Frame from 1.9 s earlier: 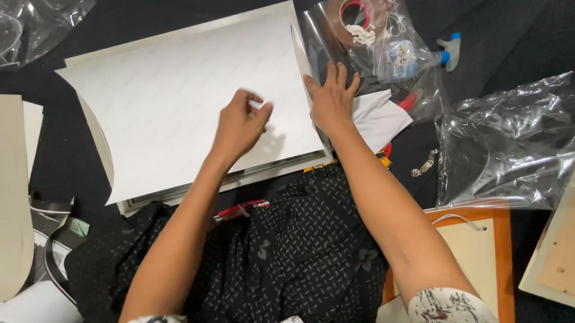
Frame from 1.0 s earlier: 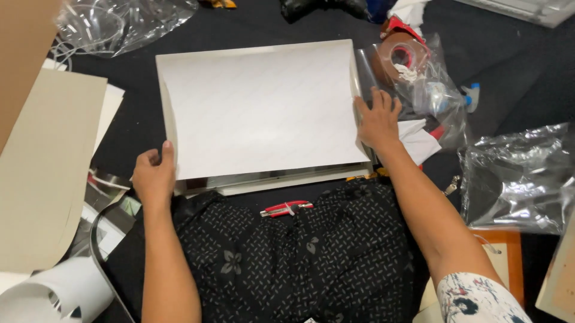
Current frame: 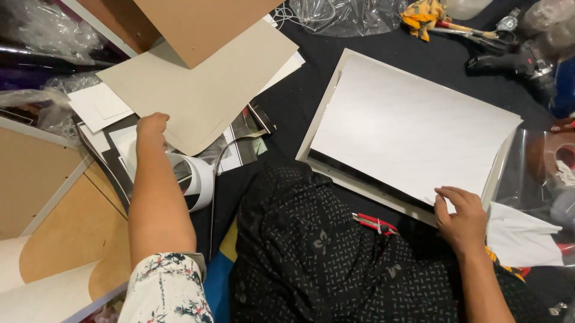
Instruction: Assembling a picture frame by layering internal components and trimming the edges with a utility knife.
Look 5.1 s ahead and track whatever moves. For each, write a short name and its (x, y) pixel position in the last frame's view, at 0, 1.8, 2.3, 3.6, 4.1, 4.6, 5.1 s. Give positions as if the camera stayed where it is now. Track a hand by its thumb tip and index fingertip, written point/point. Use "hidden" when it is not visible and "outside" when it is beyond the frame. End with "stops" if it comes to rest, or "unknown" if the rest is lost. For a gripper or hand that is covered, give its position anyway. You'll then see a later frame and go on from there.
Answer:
grey-beige cardboard sheet: (198, 88) (320, 55) (404, 115) (397, 139) (393, 143) (399, 140) (399, 142)
left hand: (168, 117)/(159, 125) outside (347, 113)/(349, 103) (335, 120)/(339, 111) (332, 124)/(320, 120) (341, 127)/(320, 100) (349, 159)/(348, 108)
right hand: (441, 198)/(438, 192) outside/(483, 158) (513, 184)/(520, 167) (486, 202)/(488, 200) (480, 194)/(486, 195) (396, 187)/(397, 161) (399, 195)/(393, 169)

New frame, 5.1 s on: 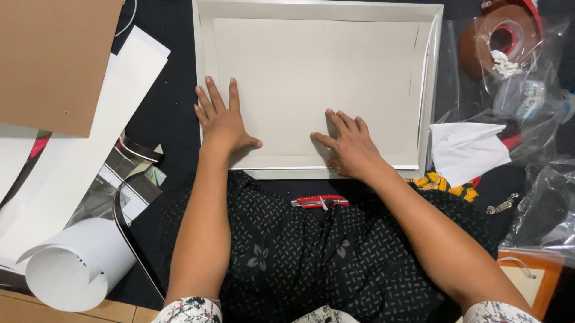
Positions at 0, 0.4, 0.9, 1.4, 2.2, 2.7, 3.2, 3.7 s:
grey-beige cardboard sheet: (314, 92) (314, 95) (316, 96) (311, 97) (308, 90) (301, 92) (312, 103) (310, 101)
brown backing board: (52, 65) (52, 65) (52, 65) (52, 65) (52, 65) (52, 65) (52, 65) (81, 37)
left hand: (260, 148)/(231, 83) (265, 143)/(233, 81) (263, 140)/(232, 83) (259, 118)/(235, 81) (240, 103)/(230, 89) (215, 108)/(200, 81) (224, 118)/(189, 91) (29, 90)/(44, 106)
right hand: (329, 165)/(314, 137) (322, 156)/(317, 125) (263, 60)/(265, 16) (209, 54)/(201, 20) (204, 66)/(206, 33) (226, 157)/(223, 114) (291, 175)/(289, 142) (303, 182)/(312, 149)

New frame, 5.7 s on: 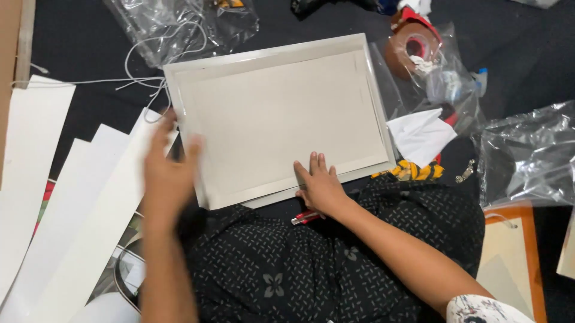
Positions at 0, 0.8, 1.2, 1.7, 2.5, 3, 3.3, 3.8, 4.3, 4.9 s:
clear plastic sheet: (431, 76) (422, 77) (437, 84) (310, 114) (323, 110) (448, 88) (470, 97) (402, 90) (329, 106) (278, 116)
white wiping cloth: (420, 136) (420, 136) (490, 143) (394, 167) (476, 160) stops
small crumpled white wad: (422, 64) (422, 64) (419, 71) (362, 78) (363, 76) (363, 76) (354, 76) (460, 163) hidden hidden
left hand: (182, 139)/(168, 116) (301, 159)/(290, 139) (366, 165)/(344, 130) (287, 125)/(282, 123) (341, 96)/(335, 92) (362, 88)/(356, 86) (354, 87)/(343, 73) (404, 162)/(399, 161) (301, 96)/(294, 96) (189, 145)/(159, 159)
right hand: (298, 192)/(296, 162) (467, 102)/(472, 91) (480, 43)/(462, 53) (398, 164)/(417, 115) (402, 181)/(427, 108) (492, 107)/(479, 103) (510, 100)/(498, 95) (491, 84)/(488, 75) (366, 164)/(359, 149) (372, 110)/(374, 94)

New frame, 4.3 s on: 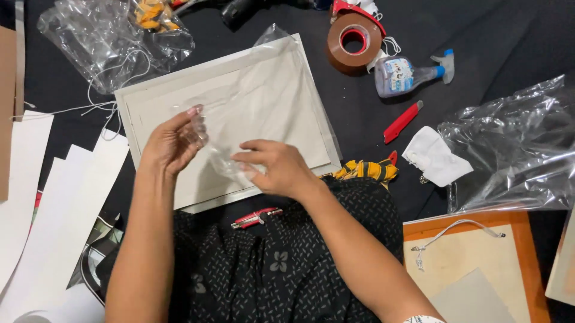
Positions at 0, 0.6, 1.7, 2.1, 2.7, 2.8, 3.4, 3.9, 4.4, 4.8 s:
clear plastic sheet: (252, 112) (216, 126) (213, 122) (213, 124) (212, 127) (211, 127) (209, 129) (206, 125) (198, 124) (205, 122)
left hand: (187, 108)/(195, 108) (134, 158)/(114, 171) (159, 146)/(127, 155) (157, 149)/(128, 156) (157, 150)/(129, 156) (156, 151)/(129, 156) (154, 154)/(128, 154) (158, 155)/(132, 152) (148, 149)/(130, 143) (151, 150)/(132, 142)
right hand: (245, 170)/(235, 156) (293, 111)/(297, 95) (257, 136)/(269, 103) (254, 131)/(268, 99) (243, 85)/(265, 56) (241, 84)/(266, 55) (183, 107)/(189, 83) (149, 134)/(139, 103) (180, 186)/(172, 176) (179, 176)/(182, 176)

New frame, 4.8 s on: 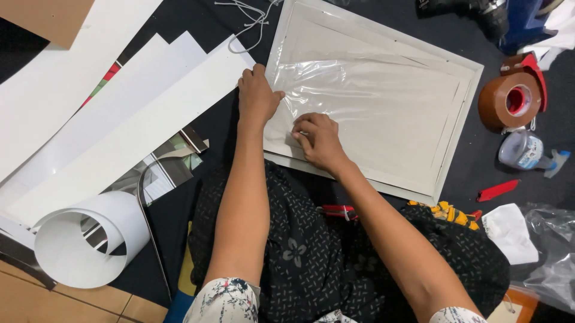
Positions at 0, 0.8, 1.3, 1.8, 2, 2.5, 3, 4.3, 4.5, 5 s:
clear plastic sheet: (361, 100) (359, 100) (378, 104) (384, 112) (390, 114) (380, 113) (381, 106) (362, 88) (357, 84) (356, 74)
left hand: (280, 93)/(263, 72) (268, 111)/(255, 100) (282, 108)/(252, 93) (282, 106)/(247, 91) (283, 106)/(247, 92) (279, 105)/(246, 99) (278, 105)/(246, 102) (282, 100)/(259, 81) stops
right hand: (294, 135)/(295, 137) (286, 149)/(281, 123) (377, 169)/(399, 151) (395, 172)/(431, 163) (398, 174)/(435, 162) (402, 164)/(428, 162) (438, 107)/(462, 103) (321, 59)/(323, 39) (319, 51)/(319, 45) (323, 42)/(334, 8)

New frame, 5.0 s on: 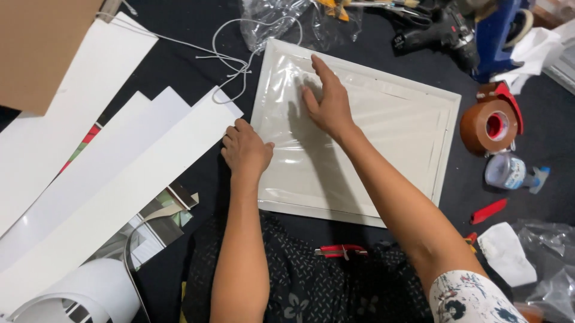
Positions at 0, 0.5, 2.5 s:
brown backing board: (40, 49) (40, 49) outside
clear plastic sheet: (346, 135) (354, 145) (364, 153)
left hand: (271, 143)/(245, 128) (332, 188)/(319, 133) unknown
right hand: (307, 90)/(315, 58) (404, 204)/(408, 181) (493, 254)/(421, 265)

